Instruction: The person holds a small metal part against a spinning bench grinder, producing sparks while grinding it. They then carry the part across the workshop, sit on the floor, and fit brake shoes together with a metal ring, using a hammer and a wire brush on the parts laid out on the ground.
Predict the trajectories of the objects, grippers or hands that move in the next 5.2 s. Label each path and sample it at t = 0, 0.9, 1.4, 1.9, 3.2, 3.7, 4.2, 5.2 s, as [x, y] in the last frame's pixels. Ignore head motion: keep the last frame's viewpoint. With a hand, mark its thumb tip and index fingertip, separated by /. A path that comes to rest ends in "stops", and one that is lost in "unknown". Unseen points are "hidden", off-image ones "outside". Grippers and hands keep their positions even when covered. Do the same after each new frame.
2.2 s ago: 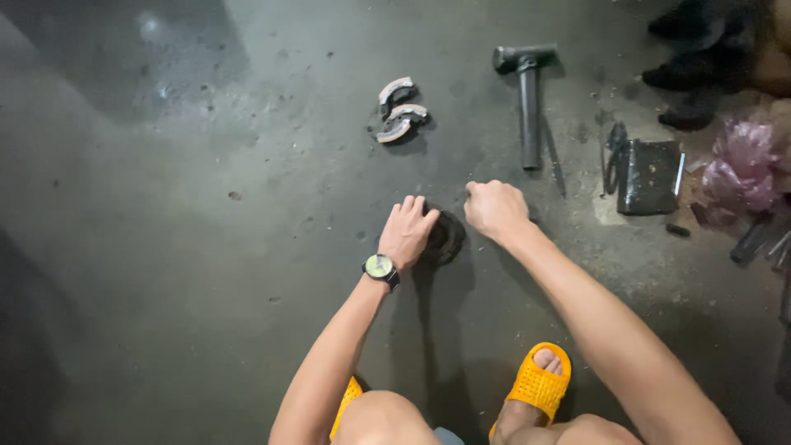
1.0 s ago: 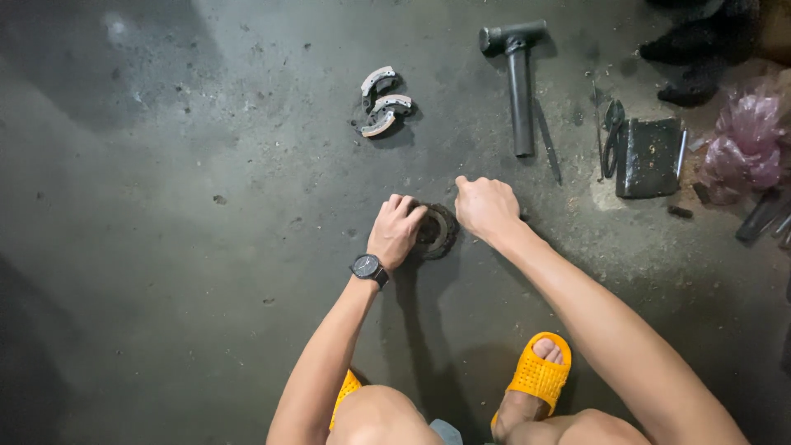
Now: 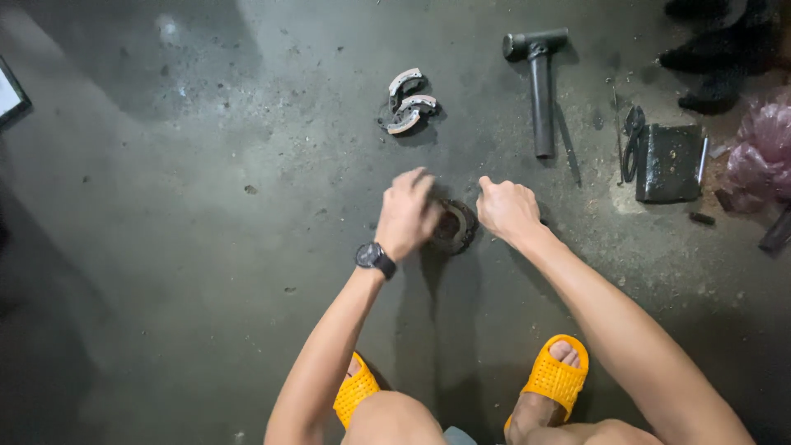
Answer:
left hand: [428, 202]/[426, 175] [454, 249]/[430, 191] [452, 249]/[429, 191] [451, 201]/[443, 189] [446, 214]/[451, 197] [445, 204]/[449, 196] [440, 229]/[464, 186] [450, 248]/[432, 191]
right hand: [485, 195]/[488, 190] [470, 223]/[465, 206] [468, 218]/[463, 200] [478, 214]/[465, 199] [502, 193]/[501, 181] [501, 195]/[498, 189] [496, 197]/[496, 187] [463, 215]/[459, 199]

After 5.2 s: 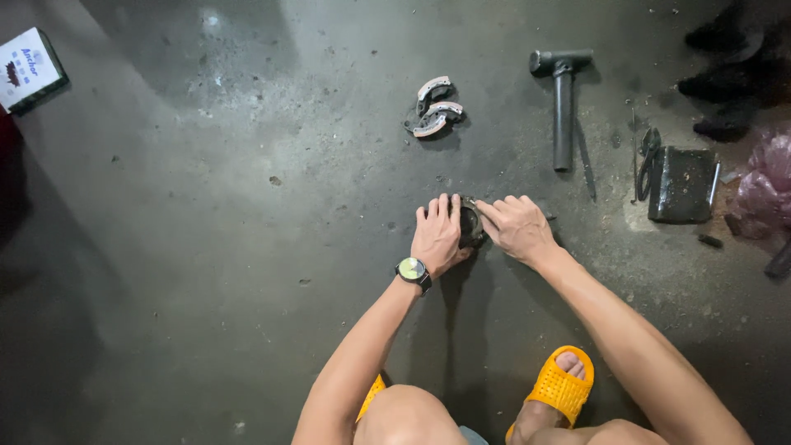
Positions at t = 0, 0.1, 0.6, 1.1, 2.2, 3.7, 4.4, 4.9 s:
thin metal ring: hidden hidden hidden hidden [464, 220] [485, 184] stops
metal hammer: [562, 96] [562, 96] [562, 96] [562, 96] [564, 95] [518, 200] [500, 232] [495, 236]
black-handled pick tool: hidden hidden [544, 191] hidden [615, 203] stops
left hand: [467, 252]/[454, 194] [464, 253]/[455, 195] [466, 207]/[463, 195] [465, 207]/[463, 191] [442, 205]/[447, 195] [464, 246]/[433, 191] [462, 256]/[446, 193] [465, 255]/[441, 198]
right hand: [483, 219]/[480, 203] [485, 222]/[480, 204] [495, 221]/[488, 211] [486, 209]/[484, 210] [550, 142]/[577, 120] [520, 225]/[531, 193] [500, 258]/[508, 222] [491, 261]/[500, 221]

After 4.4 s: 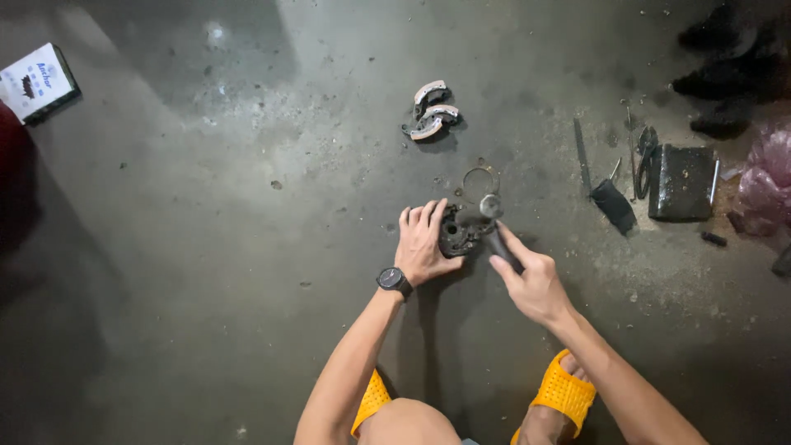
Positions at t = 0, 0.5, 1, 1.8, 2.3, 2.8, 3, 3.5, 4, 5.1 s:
metal hammer: [496, 232] [488, 235] [521, 198] [555, 161] stops
dark curved clutch shoe: hidden hidden hidden hidden [442, 224] [445, 225] [441, 218] [438, 225] [381, 209] [379, 209]
left hand: [460, 258]/[442, 196] [463, 258]/[437, 200] [448, 242]/[428, 193] [446, 225]/[444, 208] [455, 234]/[449, 219] [453, 230]/[447, 223] [448, 221]/[446, 214] [438, 228]/[438, 222] [385, 212]/[377, 201] [461, 239]/[477, 204]
right hand: [497, 259]/[504, 223] [487, 261]/[494, 221] [521, 224]/[532, 188] [497, 240]/[500, 215] [469, 236]/[472, 220] [490, 222]/[496, 201] [485, 220]/[491, 203] [457, 238]/[455, 233] [491, 209]/[496, 203] [492, 217]/[498, 210]

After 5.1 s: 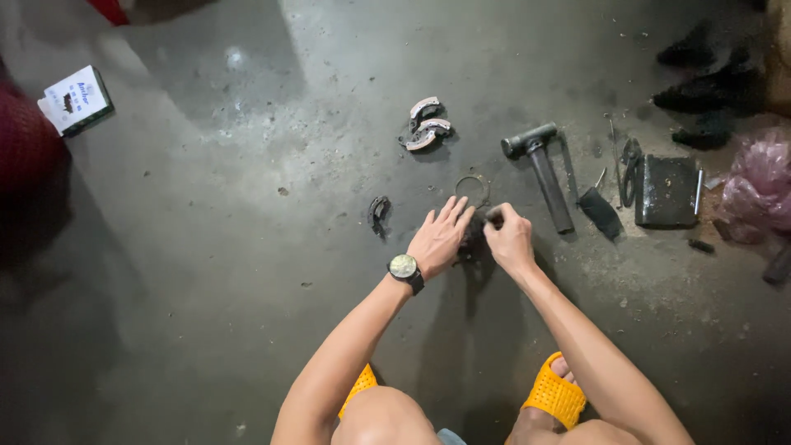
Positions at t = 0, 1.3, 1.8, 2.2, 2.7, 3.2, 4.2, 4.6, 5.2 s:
long thin metal rod: [615, 161] [615, 161] [615, 161] [615, 161] [615, 161] [615, 161] [615, 161] [615, 152] [563, 174]
dark curved clutch shoe: [493, 218] [448, 208] [429, 216] [404, 218] [413, 222] [415, 221] [419, 227] [411, 231] [419, 224]
left hand: [453, 240]/[468, 207] [456, 220]/[452, 212] [440, 225]/[436, 207] [416, 224]/[412, 209] [429, 229]/[422, 218] [424, 224]/[430, 224] [418, 229]/[423, 217] [412, 229]/[417, 215] [420, 224]/[424, 204]
right hand: [484, 220]/[489, 214] [473, 224]/[468, 220] [488, 210]/[486, 210] [483, 224]/[488, 216] [457, 256]/[464, 235] [444, 232]/[445, 226] [541, 189]/[540, 187] [604, 154]/[612, 153] [520, 157]/[519, 151]

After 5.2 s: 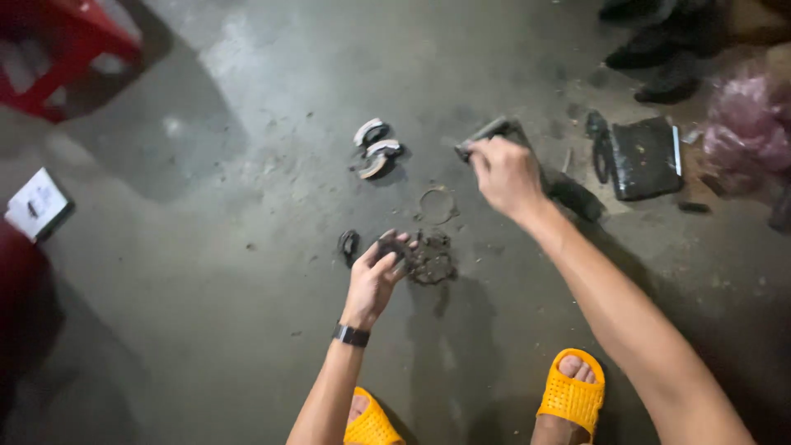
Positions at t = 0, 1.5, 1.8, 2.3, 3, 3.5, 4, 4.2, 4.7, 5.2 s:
long thin metal rod: [519, 177] [475, 262] [508, 207] [461, 223] [442, 253] [476, 219] [502, 193] [501, 208] [433, 251] [444, 253]
dark curved clutch shoe: [350, 246] [350, 246] [350, 246] [350, 246] [350, 246] [350, 242] [351, 239] [354, 237] [379, 245] [392, 260]
dark curved clutch shoe: [393, 251] [379, 244] [381, 239] [387, 228] [398, 255] [374, 243] [382, 255] stops
dark curved clutch shoe: hidden [401, 273] [393, 294] stops
left hand: [391, 254]/[393, 230] [407, 284]/[398, 265] [386, 254]/[377, 238] [383, 235]/[388, 222] [394, 268]/[400, 246] [385, 254]/[378, 237] [354, 248]/[335, 236] [361, 244]/[343, 236] [371, 250]/[380, 230] [384, 262]/[386, 242]
right hand: [476, 163]/[474, 158] [435, 272]/[444, 265] [464, 206]/[474, 198] [430, 223]/[425, 213] [401, 278]/[414, 264] [410, 319]/[423, 307] [463, 198]/[460, 192] [468, 208]/[465, 202] [399, 255]/[397, 246] [402, 264]/[401, 254]

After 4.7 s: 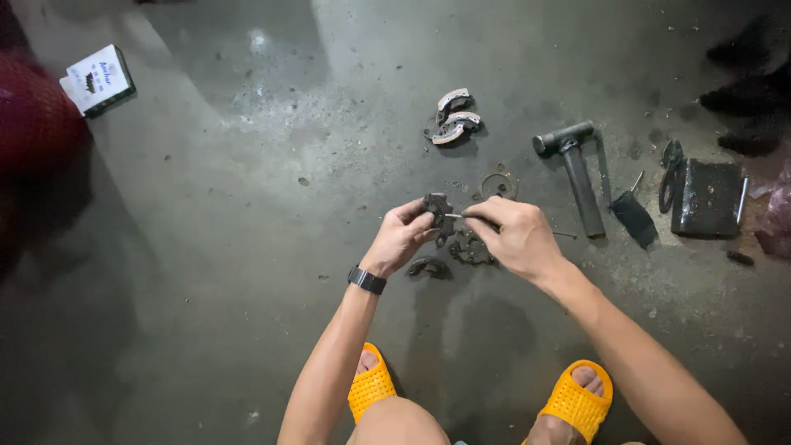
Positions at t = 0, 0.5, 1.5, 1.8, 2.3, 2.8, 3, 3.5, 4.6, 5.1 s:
long thin metal rod: [513, 225] [520, 231] [578, 222] [584, 260] stops
dark curved clutch shoe: [438, 213] [450, 230] [421, 224] [405, 218] [419, 227] [495, 240] [569, 224] [597, 142] hidden hidden
dark curved clutch shoe: [427, 226] [427, 226] [427, 226] [427, 226] [423, 230] [479, 247] [538, 236] [569, 158] hidden hidden
dark curved clutch shoe: [428, 266] [428, 266] [428, 266] [428, 266] [477, 272] [521, 223] [552, 232] [581, 152] hidden hidden
left hand: [430, 215]/[441, 199] [442, 229]/[447, 210] [427, 237]/[420, 220] [415, 225]/[404, 212] [413, 239]/[407, 213] [453, 249]/[473, 227] [507, 242]/[527, 223] [561, 192]/[593, 158] [494, 206]/[504, 184] [451, 259]/[450, 247]
right hand: [471, 222]/[470, 213] [468, 233]/[469, 223] [540, 215]/[537, 209] [462, 267]/[463, 253] [475, 292]/[473, 275] [519, 237]/[518, 218] [536, 247]/[533, 207] [573, 163]/[568, 141] [581, 201]/[577, 195] [488, 230]/[494, 216]

